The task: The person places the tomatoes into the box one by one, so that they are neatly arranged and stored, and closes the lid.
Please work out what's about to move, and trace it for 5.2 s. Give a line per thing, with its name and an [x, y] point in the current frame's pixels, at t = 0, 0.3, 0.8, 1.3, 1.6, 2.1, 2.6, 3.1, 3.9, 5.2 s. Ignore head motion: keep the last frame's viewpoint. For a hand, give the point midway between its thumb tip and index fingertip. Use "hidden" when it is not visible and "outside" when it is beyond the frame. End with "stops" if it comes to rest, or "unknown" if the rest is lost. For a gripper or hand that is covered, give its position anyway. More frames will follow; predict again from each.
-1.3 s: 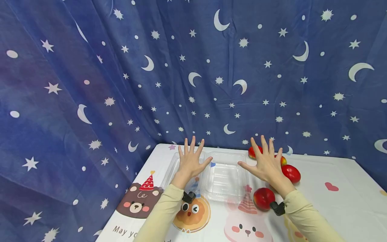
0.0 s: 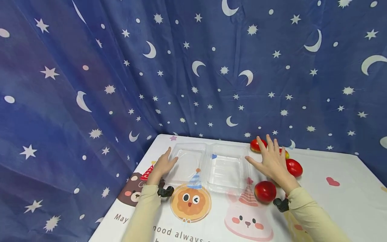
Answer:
red and yellow tomato: [258, 146] [258, 146] [258, 146] [256, 143] [256, 144] [254, 142] [256, 140] [259, 137] [255, 141] [221, 149]
right hand: [252, 147] [254, 145] [255, 141] [254, 143] [255, 146] [254, 143] [258, 140] [261, 137] [257, 139] [224, 148]

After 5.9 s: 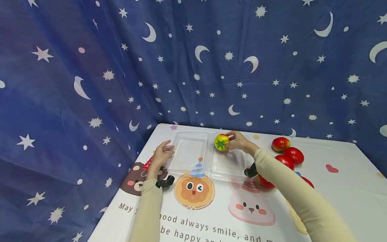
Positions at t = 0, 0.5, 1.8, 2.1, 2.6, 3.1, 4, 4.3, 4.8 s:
red and yellow tomato: [281, 145] [281, 145] [281, 145] [281, 145] [281, 143] [284, 143] [287, 139] [280, 136] [254, 138]
right hand: [224, 141] [224, 141] [277, 131] [278, 136] [279, 141] [282, 141] [286, 134] [280, 129] [254, 130]

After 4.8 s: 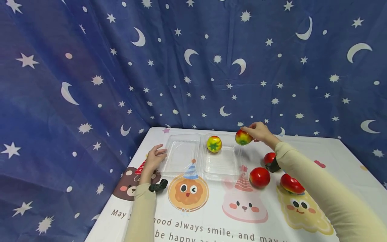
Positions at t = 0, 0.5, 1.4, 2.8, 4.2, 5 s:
red and yellow tomato: [244, 137] [232, 142] [227, 147] [229, 143] stops
red and yellow tomato: [283, 153] [283, 153] [283, 153] [283, 153] [299, 154] [285, 143]
right hand: [245, 130] [232, 135] [228, 139] [273, 145] [298, 152] [287, 138]

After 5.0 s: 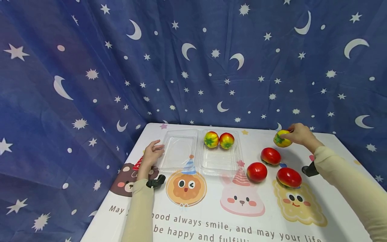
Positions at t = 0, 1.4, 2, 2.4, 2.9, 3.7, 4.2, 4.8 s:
red and yellow tomato: [283, 138] [215, 145] [211, 151] stops
right hand: [284, 134] [215, 140] [211, 146] [211, 147] [212, 146] [214, 146] [212, 147] [211, 147]

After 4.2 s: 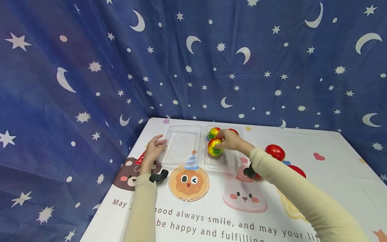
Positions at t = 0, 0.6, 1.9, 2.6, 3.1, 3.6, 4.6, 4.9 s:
red and yellow tomato: [275, 153] [275, 153] [275, 153] [276, 153] [279, 150] [279, 148] [276, 144] [271, 141]
right hand: [216, 143] [214, 144] [260, 143] [273, 148] [277, 147] [279, 146] [277, 142] [272, 138]

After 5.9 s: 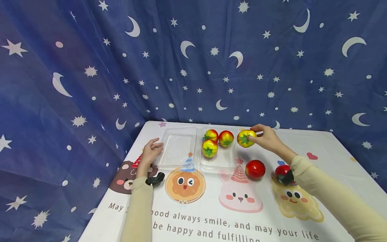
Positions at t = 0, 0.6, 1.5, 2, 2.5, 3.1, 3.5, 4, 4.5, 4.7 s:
red and yellow tomato: [247, 138] [232, 141] [220, 152] [216, 156] [211, 159] stops
right hand: [249, 134] [233, 136] [220, 147] [215, 151] [209, 156] [209, 155] [211, 153] [225, 150] [245, 157] [252, 161]

